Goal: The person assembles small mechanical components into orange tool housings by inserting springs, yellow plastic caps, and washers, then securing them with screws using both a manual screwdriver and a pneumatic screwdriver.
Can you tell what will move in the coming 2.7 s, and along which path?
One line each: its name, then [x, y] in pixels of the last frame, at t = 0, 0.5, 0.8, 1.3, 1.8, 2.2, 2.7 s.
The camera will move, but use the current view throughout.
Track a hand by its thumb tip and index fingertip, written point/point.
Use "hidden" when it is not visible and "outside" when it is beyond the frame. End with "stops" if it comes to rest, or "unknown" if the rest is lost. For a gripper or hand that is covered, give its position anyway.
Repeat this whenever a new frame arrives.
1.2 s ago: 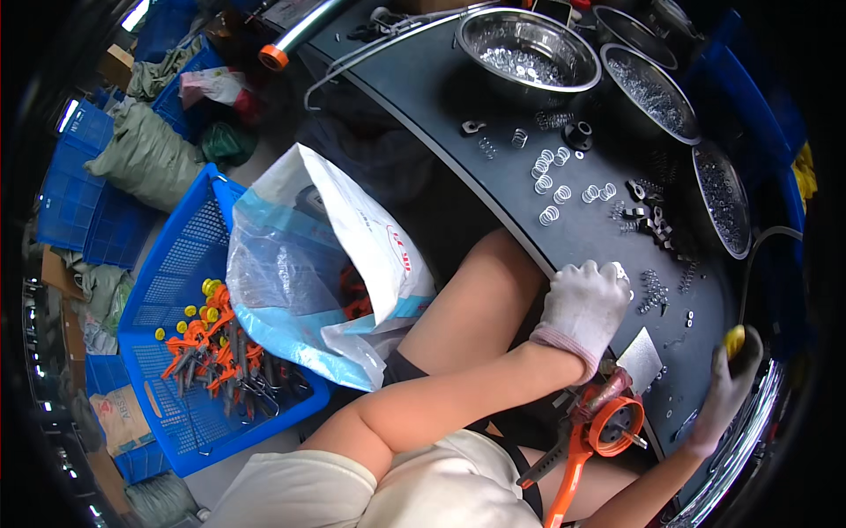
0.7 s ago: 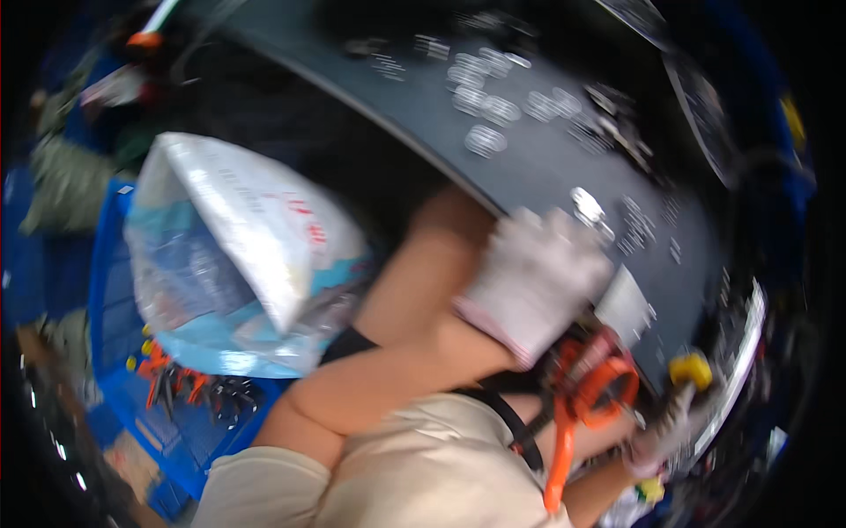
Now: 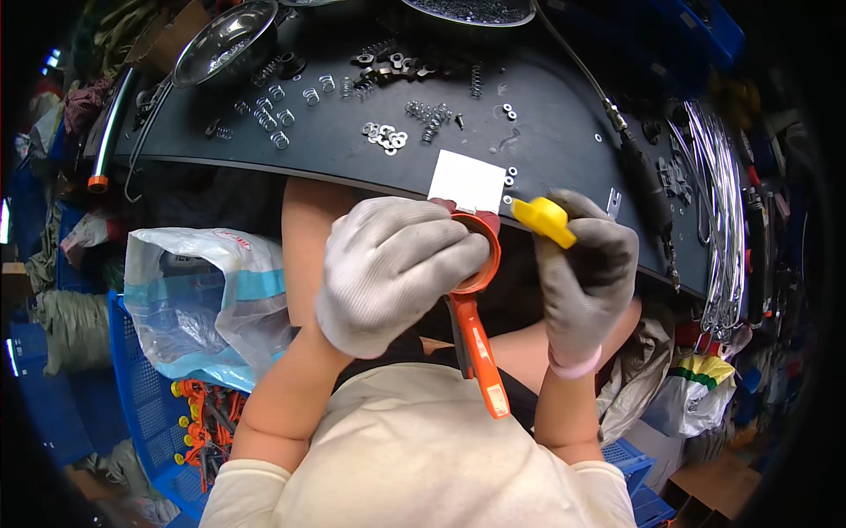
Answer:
yellow plastic cap: [545, 220] [470, 238] [481, 254] [477, 258] [474, 251] [475, 253] [483, 246]
small metal nut: [509, 181] [509, 181] [515, 179] [524, 176] [534, 172] [519, 202] [498, 243]
left hand: [460, 272]/[467, 244] [482, 282]/[466, 227] [482, 316]/[461, 244] [458, 280]/[484, 234] [489, 285]/[485, 221] [495, 294]/[483, 217] [495, 286]/[470, 194]
right hand: [539, 243]/[572, 228] [544, 202]/[546, 187] [507, 191]/[509, 174] [517, 180]/[515, 162] [529, 186]/[532, 172] [504, 274]/[500, 252] [478, 293]/[482, 202]

